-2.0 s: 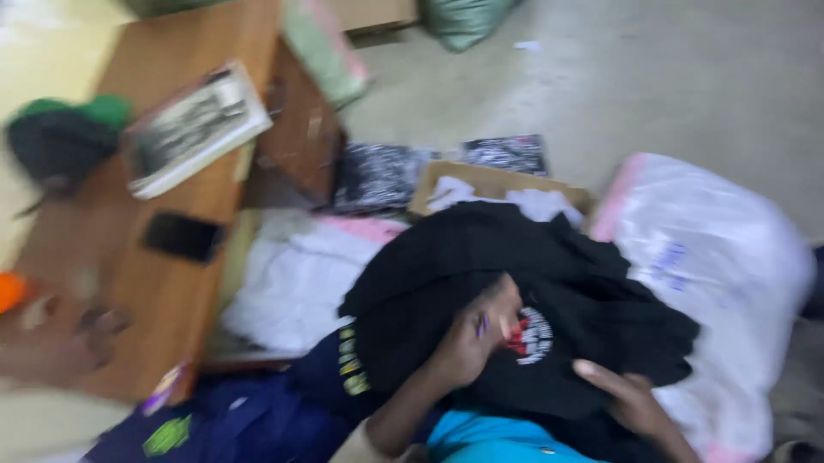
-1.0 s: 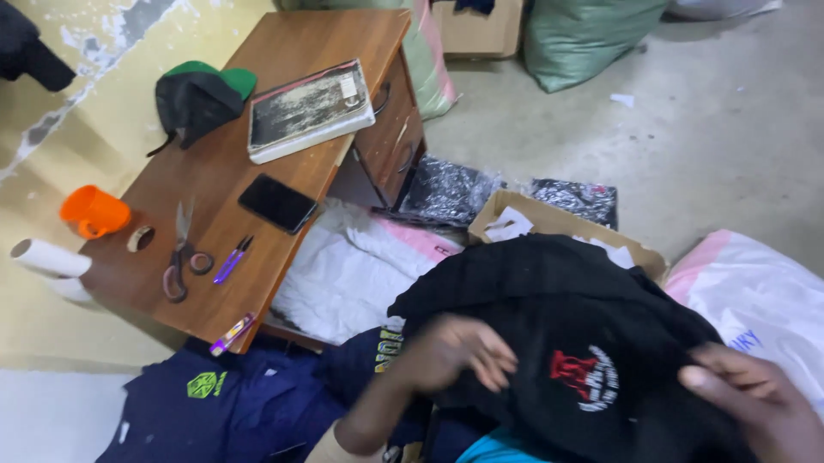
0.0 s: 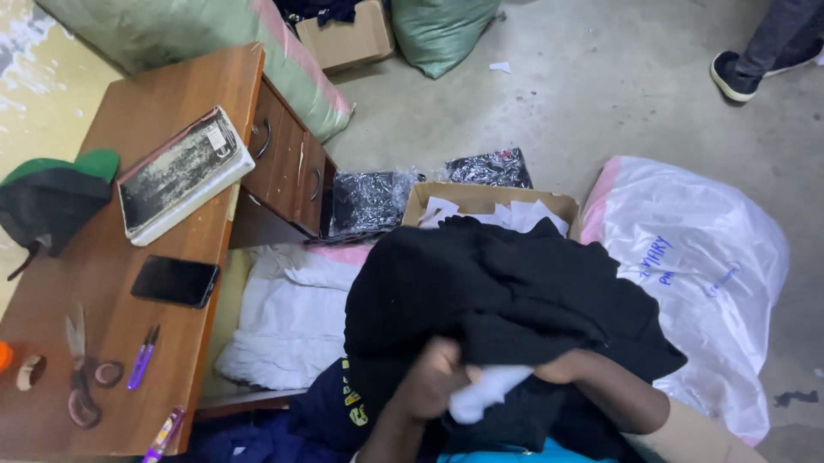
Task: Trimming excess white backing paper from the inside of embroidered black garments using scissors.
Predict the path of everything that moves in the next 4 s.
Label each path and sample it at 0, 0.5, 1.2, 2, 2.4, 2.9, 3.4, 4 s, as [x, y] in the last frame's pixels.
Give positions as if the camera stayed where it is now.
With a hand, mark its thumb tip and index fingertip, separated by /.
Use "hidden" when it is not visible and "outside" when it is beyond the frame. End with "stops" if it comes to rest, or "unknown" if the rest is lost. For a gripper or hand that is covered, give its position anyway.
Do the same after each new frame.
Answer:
black embroidered garment: [496, 315] [471, 310] [464, 292] [466, 285] [473, 293] [460, 286] [456, 286] [457, 264]
white backing paper strip: hidden hidden hidden hidden hidden [498, 323] [554, 355] [520, 298]
left hand: [470, 373]/[483, 363] [481, 373]/[482, 370] [452, 339]/[447, 338] [451, 347]/[448, 348] [383, 428]/[397, 421] [474, 313]/[464, 298] [483, 325]/[474, 305] [499, 333]/[501, 333]
right hand: [476, 341]/[470, 340] [488, 320]/[501, 317] [502, 327]/[505, 305] [511, 325]/[517, 331] [539, 283]/[540, 270] [502, 334]/[506, 339] [554, 356]/[548, 351] [536, 303]/[535, 312]

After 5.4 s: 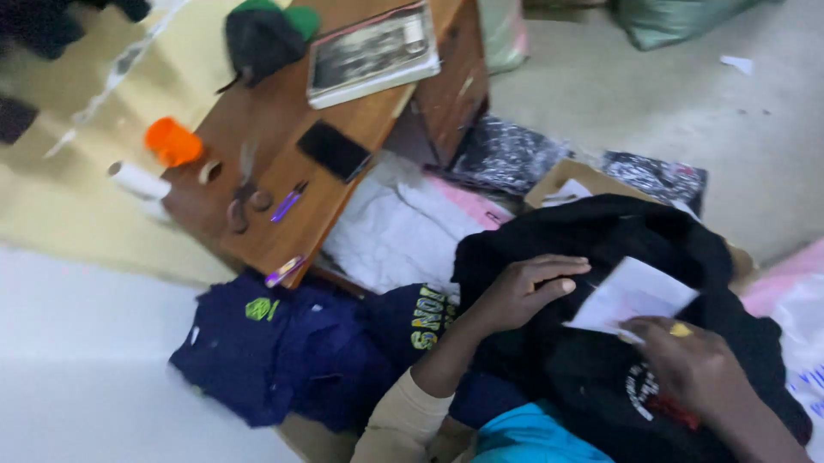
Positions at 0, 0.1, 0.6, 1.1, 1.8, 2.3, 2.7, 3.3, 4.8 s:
large scissors: [245, 190] [245, 190] [246, 181] [259, 167] [549, 360] [653, 276] [603, 363] [599, 405] [591, 304]
black embroidered garment: [599, 283] [600, 284] [587, 287] [597, 292] [626, 314] [630, 301] [622, 293] [608, 299] [604, 281]
left hand: [565, 288]/[580, 270] [497, 273]/[507, 263] [249, 196]/[242, 209] [249, 197]/[242, 206] [536, 438]/[542, 423] [631, 315]/[647, 287] [565, 417]/[564, 410] [562, 450]/[572, 424] [559, 341]/[556, 312]
right hand: [648, 352]/[635, 326] [660, 328]/[664, 329] [630, 362]/[614, 337] [718, 355]/[711, 358] [751, 396]/[718, 400] [641, 415]/[633, 397] [736, 378]/[698, 355] [762, 379]/[729, 351] [585, 399]/[599, 419]

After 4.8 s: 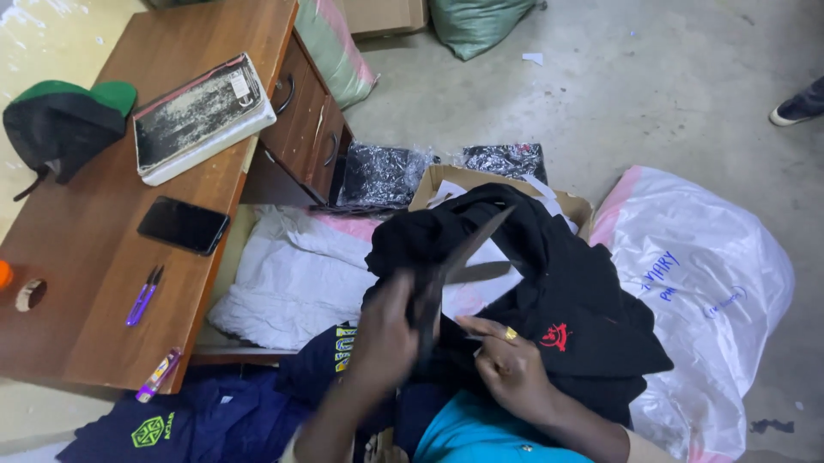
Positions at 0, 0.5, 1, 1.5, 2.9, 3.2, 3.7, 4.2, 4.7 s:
large scissors: [442, 275] [464, 262] [433, 295] [434, 389] [443, 283] [349, 260] [315, 279] [449, 321] [461, 306]
black embroidered garment: [463, 257] [523, 249] [505, 255] [493, 268] [458, 249] [422, 249] [377, 287] stops
black embroidered garment: [573, 334] [573, 334] [573, 334] [573, 334] [573, 334] [573, 334] [531, 298] [533, 300] [540, 289]
bunch of white paper offcuts: hidden hidden hidden [594, 407] [498, 342] [601, 307] [636, 327] [539, 375] [537, 379]
left hand: [439, 319]/[427, 295] [484, 297]/[479, 273] [461, 355]/[462, 340] [403, 425]/[412, 412] [444, 331]/[424, 298] [379, 279]/[367, 257] [299, 323]/[300, 321] [454, 368]/[446, 358] [492, 372]/[506, 339]
right hand: [482, 360]/[496, 371] [531, 307]/[504, 323] [531, 316]/[540, 346] [541, 348]/[535, 341] [493, 360]/[488, 358] [600, 338]/[590, 304] [616, 342]/[612, 314] [515, 376]/[537, 364] [501, 345]/[501, 329]

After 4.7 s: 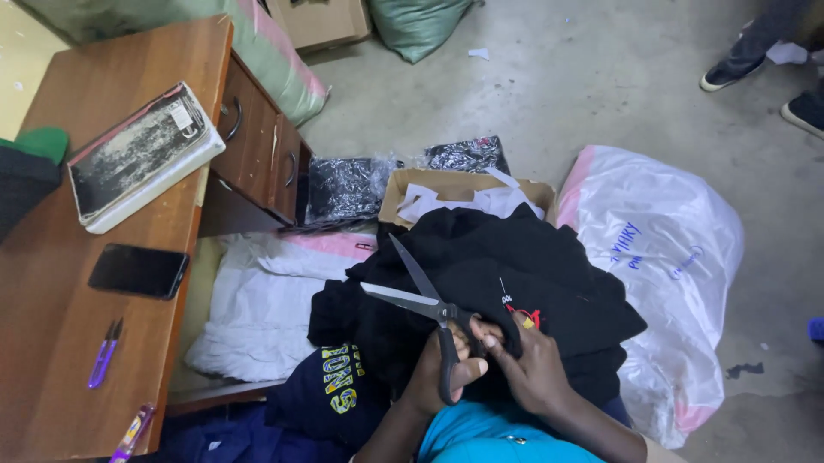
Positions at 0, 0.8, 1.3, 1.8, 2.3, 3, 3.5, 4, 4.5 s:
large scissors: [440, 311] [406, 291] [442, 307] [383, 265] [368, 253] [353, 292] [445, 285] [479, 392] [469, 379]
black embroidered garment: [502, 296] [506, 302] [492, 304] [497, 304] [499, 308] [496, 309] [522, 305] [527, 303] [511, 294]
bunch of white paper offcuts: [526, 371] [522, 380] [536, 336] [540, 359] [535, 376] [547, 360] [495, 339] [575, 376] [577, 366]
left hand: [479, 372]/[489, 337] [454, 316]/[436, 282] [465, 317]/[458, 300] [453, 320]/[437, 296] [431, 287]/[425, 276] [430, 329]/[415, 303] [489, 344]/[482, 322] [469, 424]/[472, 419] [455, 424]/[450, 400]
right hand: [486, 344]/[484, 326] [486, 309]/[480, 325] [511, 299]/[487, 301] [548, 310]/[530, 307] [515, 353]/[516, 344] [534, 301]/[542, 302] [470, 362]/[492, 327] [543, 319]/[536, 310] [557, 301]/[554, 321]

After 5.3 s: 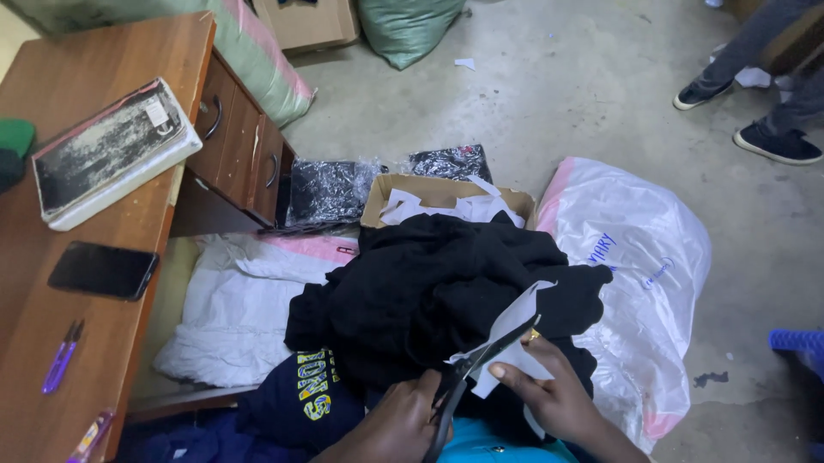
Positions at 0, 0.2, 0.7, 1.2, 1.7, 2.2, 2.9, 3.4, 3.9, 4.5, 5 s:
large scissors: [466, 367] [461, 363] [429, 378] [413, 396] [416, 397] [440, 390] [440, 381] [328, 291] [384, 293] [317, 272] [333, 259]
black embroidered garment: [457, 302] [458, 298] [474, 297] [464, 297] [460, 296] [460, 291] [454, 302] [471, 303] [468, 298] [470, 307] [466, 316]
bunch of white paper offcuts: [533, 419] [533, 401] [555, 409] [568, 409] [568, 410] [556, 424] [565, 345] [539, 335] [498, 384] [559, 343] [512, 286]
left hand: [445, 424]/[437, 415] [429, 413]/[424, 405] [372, 395]/[376, 372] [362, 447]/[367, 422] [358, 449]/[366, 424] [390, 436]/[390, 409] [406, 422]/[399, 412] [413, 329]/[403, 320] [425, 330]/[416, 325] [374, 314]/[370, 299] [384, 300]/[379, 294]
right hand: [498, 370]/[499, 370] [521, 363]/[524, 338] [524, 348]/[520, 362] [536, 362]/[548, 377] [538, 360]/[536, 366] [524, 386]/[519, 385] [544, 347]/[527, 338] [530, 317]/[522, 333] [495, 374]/[485, 385] [551, 351]/[525, 335] [470, 352]/[471, 345]

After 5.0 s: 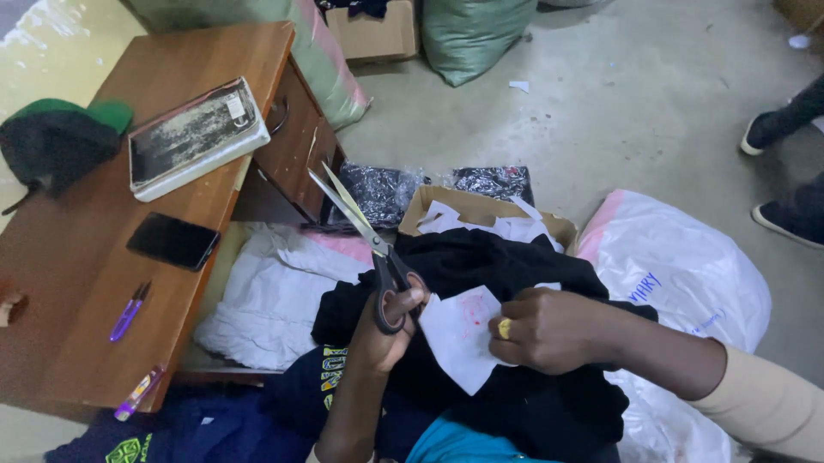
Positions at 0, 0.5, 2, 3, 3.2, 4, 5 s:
large scissors: [376, 246] [284, 257] [449, 392] [385, 391] [363, 423] [375, 426] [209, 239]
black embroidered garment: [496, 315] [475, 154] [470, 301] [485, 301] [494, 302] [477, 313] [422, 272]
bunch of white paper offcuts: [546, 291] [543, 148] [488, 397] [488, 416] [471, 427] [435, 397] [592, 350]
left hand: [419, 290]/[414, 284] [344, 292]/[344, 285] [432, 447]/[429, 410] [338, 434]/[336, 413] outside/[312, 454] outside [262, 257]/[245, 243]
right hand: [497, 347]/[498, 343] [571, 53]/[554, 49] [501, 334]/[485, 336] [494, 334]/[463, 335] [451, 356]/[443, 370] [412, 413]/[413, 411] [574, 359]/[565, 348]

